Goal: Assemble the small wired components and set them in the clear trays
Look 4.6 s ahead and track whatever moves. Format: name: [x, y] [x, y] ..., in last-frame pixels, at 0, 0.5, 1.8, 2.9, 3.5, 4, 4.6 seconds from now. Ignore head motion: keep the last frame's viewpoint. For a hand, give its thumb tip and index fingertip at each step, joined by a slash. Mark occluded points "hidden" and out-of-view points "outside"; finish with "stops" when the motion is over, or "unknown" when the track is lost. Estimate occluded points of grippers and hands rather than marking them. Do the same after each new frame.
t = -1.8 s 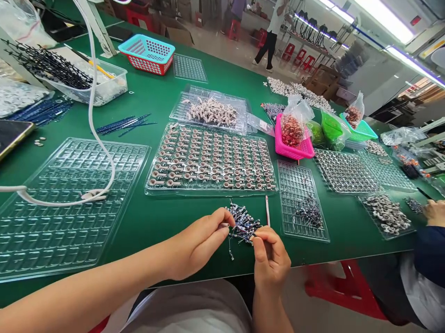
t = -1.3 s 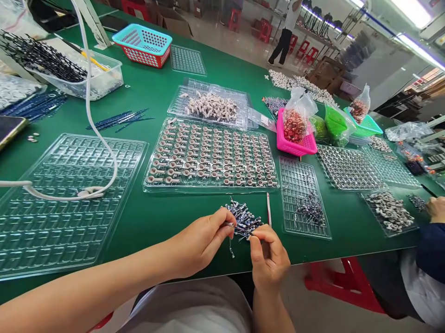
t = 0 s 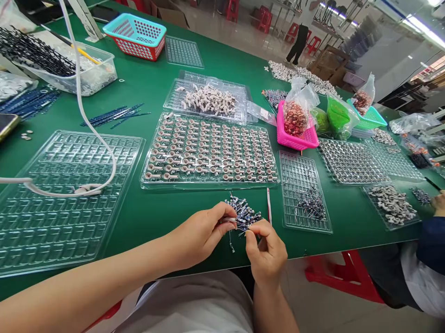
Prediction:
pale pink earbud shell: [230, 220] [233, 222] [238, 227] [241, 227] [239, 225] [79, 190] hidden
left hand: [231, 223]/[235, 224] [233, 225]/[237, 221] [236, 234]/[239, 227] [237, 237]/[241, 221] [231, 222]/[235, 226] [82, 191]/[90, 191] [195, 168]/[195, 171]

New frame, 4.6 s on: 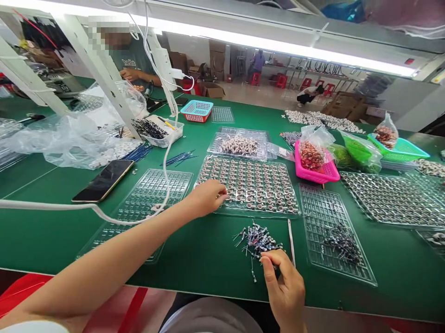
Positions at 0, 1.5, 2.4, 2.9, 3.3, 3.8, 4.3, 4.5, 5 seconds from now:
pale pink earbud shell: [226, 195] [252, 223] [253, 223] [250, 223] [248, 221] [243, 226] [252, 235] [252, 245] [252, 248]
small wired component: hidden [249, 266] hidden hidden hidden [252, 249] [261, 255] stops
left hand: [225, 196]/[225, 198] [257, 224]/[257, 225] [256, 228]/[252, 224] [253, 227]/[249, 223] [255, 224]/[251, 227] [245, 225]/[250, 229] [261, 240]/[260, 245] [262, 254]/[258, 255] [258, 256]/[253, 261]
right hand: [267, 262]/[262, 261] [260, 275]/[257, 280] [314, 185]/[318, 167] [308, 183]/[312, 163] [257, 272]/[256, 241] [258, 260]/[256, 252] [264, 262]/[265, 252] [262, 262]/[261, 258] [262, 264]/[261, 260]

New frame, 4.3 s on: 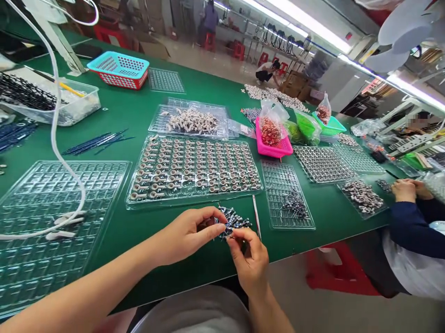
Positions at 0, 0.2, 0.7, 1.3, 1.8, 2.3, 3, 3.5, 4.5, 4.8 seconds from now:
pale pink earbud shell: [217, 222] [218, 232] [218, 234] [218, 230] hidden hidden [218, 222] [222, 225] [224, 231] [223, 231]
small wired component: [229, 237] [227, 237] [226, 238] [229, 236] [226, 239] [230, 239] [243, 239] [240, 241] [234, 238] [233, 239]
left hand: [227, 225]/[227, 229] [229, 238]/[225, 239] [226, 240]/[221, 246] [228, 232]/[222, 241] [228, 235]/[218, 244] [229, 234]/[220, 241] [220, 223]/[224, 227] [225, 228]/[227, 226] [225, 233]/[231, 228] [224, 233]/[229, 232]
right hand: [233, 242]/[233, 234] [230, 244]/[229, 241] [230, 246]/[229, 243] [234, 245]/[234, 238] [231, 248]/[229, 244] [238, 246]/[234, 245] [248, 240]/[245, 241] [246, 242]/[243, 243] [239, 243]/[237, 243] [239, 241]/[237, 243]

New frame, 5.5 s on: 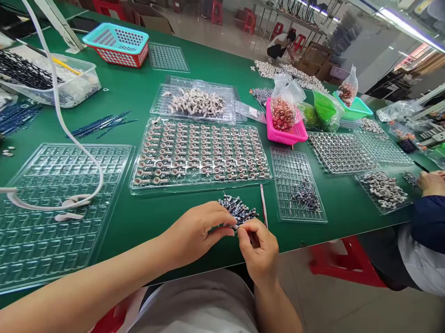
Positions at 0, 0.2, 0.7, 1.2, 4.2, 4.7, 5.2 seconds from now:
left hand: [232, 229]/[237, 226] [233, 229]/[237, 224] [233, 228]/[239, 227] [236, 232]/[242, 230] [157, 175]/[161, 172] [180, 174]/[174, 178] [175, 173]/[171, 177]

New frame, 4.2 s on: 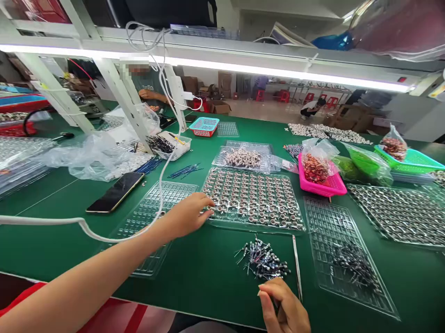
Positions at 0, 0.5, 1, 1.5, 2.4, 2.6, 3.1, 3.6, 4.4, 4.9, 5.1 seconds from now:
pale pink earbud shell: hidden hidden hidden [221, 202] [252, 258] [250, 262] [257, 264] [255, 265] [252, 267] [252, 252] [245, 248]
small wired component: hidden hidden [273, 286] [279, 285] [263, 272] [263, 274] [266, 273] [263, 274] [268, 279] [279, 284] [277, 284]
left hand: [210, 209]/[211, 207] [223, 211]/[217, 214] [220, 209]/[216, 212] [226, 205]/[223, 209] [261, 269]/[261, 267] [262, 271]/[259, 278] [265, 262]/[263, 278] [267, 270]/[255, 278] [259, 270]/[257, 279] [256, 254]/[256, 259] [247, 254]/[258, 246]

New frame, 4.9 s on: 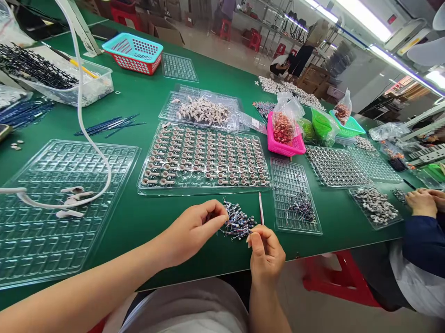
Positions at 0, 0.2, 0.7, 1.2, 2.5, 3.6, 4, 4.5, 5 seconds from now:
pale pink earbud shell: [221, 218] [213, 216] [230, 225] [231, 228] [231, 224] [235, 230] [235, 231] [236, 232] [237, 234]
small wired component: [248, 238] [246, 238] [228, 245] [242, 236] [243, 233] [241, 233] hidden hidden hidden
left hand: [226, 220]/[226, 224] [216, 222]/[228, 212] [235, 223]/[239, 222] [235, 233]/[236, 230] [233, 228]/[235, 225] [231, 232]/[234, 228] [231, 234]/[236, 230] [232, 234]/[236, 231] [234, 237]/[239, 234]
right hand: [254, 234]/[249, 236] [254, 234]/[250, 235] [241, 250]/[237, 244] [255, 241]/[251, 238] [249, 239]/[248, 236] [245, 237]/[243, 238] [243, 238]/[239, 235] [242, 240]/[242, 232] [241, 240]/[240, 236]

